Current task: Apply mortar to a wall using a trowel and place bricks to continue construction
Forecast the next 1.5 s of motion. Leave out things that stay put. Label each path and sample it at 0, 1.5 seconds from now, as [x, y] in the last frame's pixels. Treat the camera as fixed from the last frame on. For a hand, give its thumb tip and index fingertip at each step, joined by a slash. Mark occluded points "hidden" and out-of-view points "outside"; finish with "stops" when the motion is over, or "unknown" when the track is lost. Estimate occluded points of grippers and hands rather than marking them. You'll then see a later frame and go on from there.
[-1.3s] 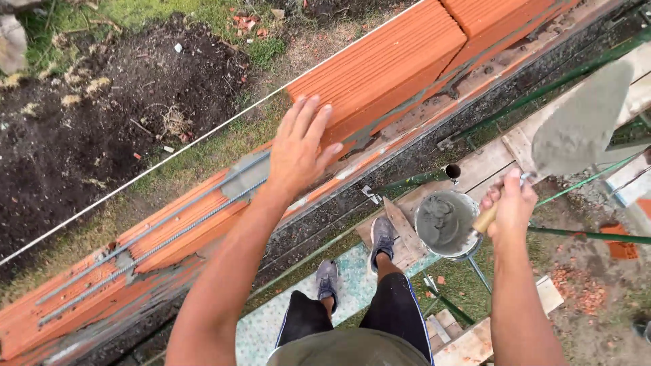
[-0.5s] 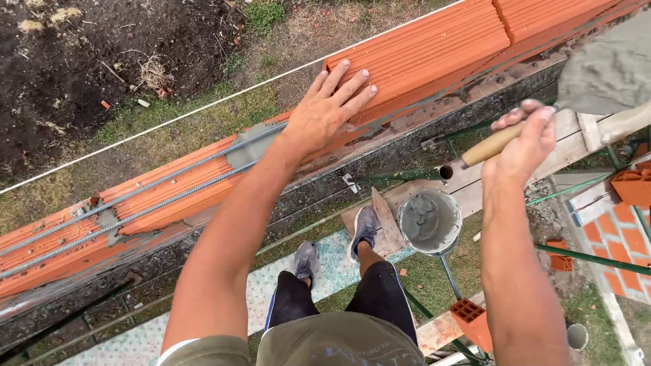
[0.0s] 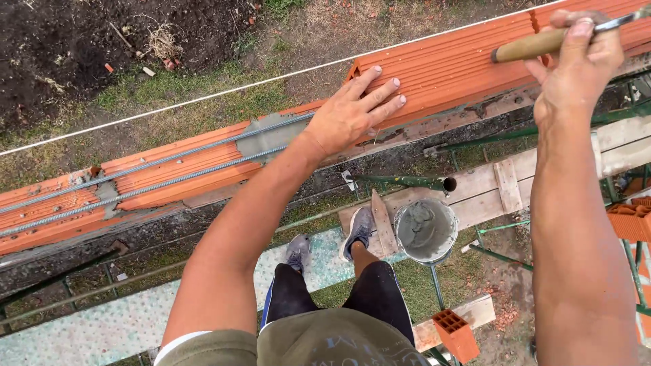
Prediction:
metal trowel with wooden handle: [600, 26] [435, 136]
right hand: [588, 24]/[576, 23] [401, 147]/[395, 159]

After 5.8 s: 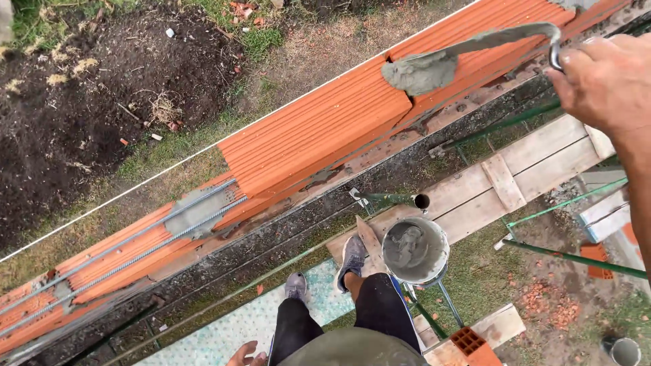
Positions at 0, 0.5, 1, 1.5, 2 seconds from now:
metal trowel with wooden handle: [519, 36] [532, 145] [447, 131] [407, 155] [443, 128]
left hand: [265, 349]/[258, 340] [252, 350]/[248, 342] [220, 365]/[219, 357] outside outside/[217, 365]
right hand: [556, 72]/[581, 76] [531, 177]/[519, 172] [438, 174]/[438, 177] [403, 197]/[411, 209] [426, 184]/[437, 196]

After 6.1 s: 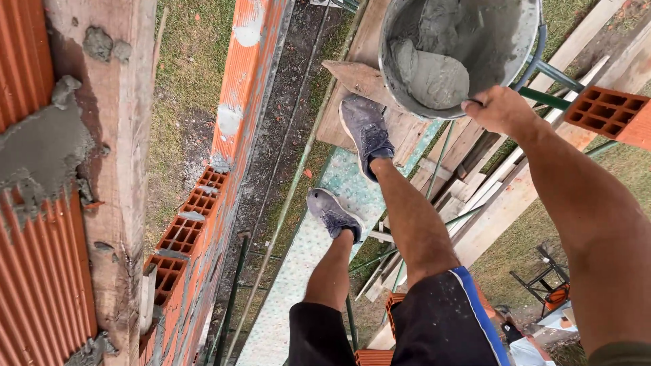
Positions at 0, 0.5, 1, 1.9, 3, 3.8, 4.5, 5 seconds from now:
metal trowel with wooden handle: [448, 86] [484, 106] outside hidden hidden hidden hidden hidden
right hand: [463, 114]/[472, 121] [503, 147]/[512, 168] outside unknown

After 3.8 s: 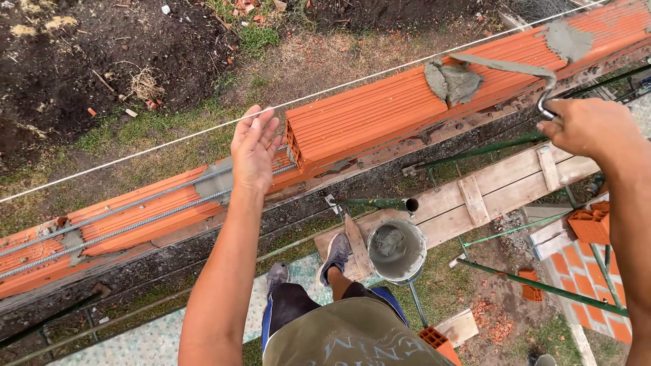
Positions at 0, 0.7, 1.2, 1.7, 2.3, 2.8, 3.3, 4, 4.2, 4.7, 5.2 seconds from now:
metal trowel with wooden handle: [524, 70] [542, 97] [488, 119] [484, 117] [477, 117] [511, 119] [488, 120] [483, 125] [496, 123] [484, 124] [484, 126]
left hand: [259, 121]/[257, 109] [260, 124]/[259, 112] [271, 162]/[263, 147] [268, 282]/[267, 273] [273, 284]/[271, 276] [293, 280]/[290, 268] [302, 273]/[298, 261] [294, 281]/[289, 271] [293, 283]/[288, 272] [297, 284]/[292, 274] [301, 284]/[296, 274]
right hand: [543, 124]/[554, 114] [540, 160]/[546, 155] [478, 164]/[474, 164] [471, 166]/[481, 179] [468, 164]/[480, 174] [496, 158]/[492, 168] [474, 163]/[469, 163] [470, 169]/[467, 171] [475, 172]/[474, 170] stops

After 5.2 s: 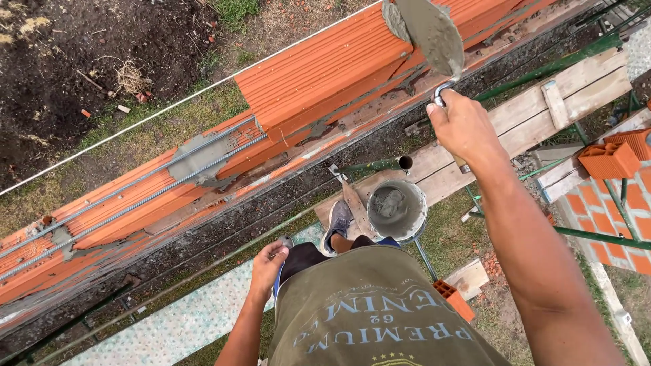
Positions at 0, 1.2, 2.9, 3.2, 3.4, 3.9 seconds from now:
metal trowel with wooden handle: [444, 55] [388, 91] [295, 27] [229, 68] [206, 60] outside
left hand: [289, 249]/[284, 241] [246, 277]/[246, 270] [306, 347]/[303, 345] unknown
right hand: [434, 108]/[438, 103] [389, 151]/[401, 142] [307, 20]/[316, 17] [249, 45]/[262, 48] [229, 34]/[236, 42] outside

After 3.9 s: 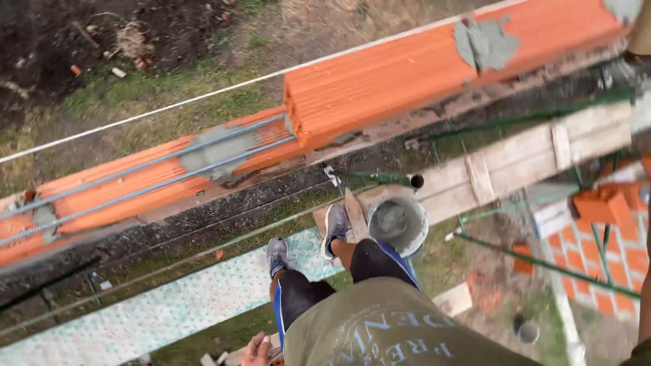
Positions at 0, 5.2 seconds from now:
metal trowel with wooden handle: [641, 33] [438, 166]
right hand: [625, 25]/[612, 44] [407, 184]/[405, 181]

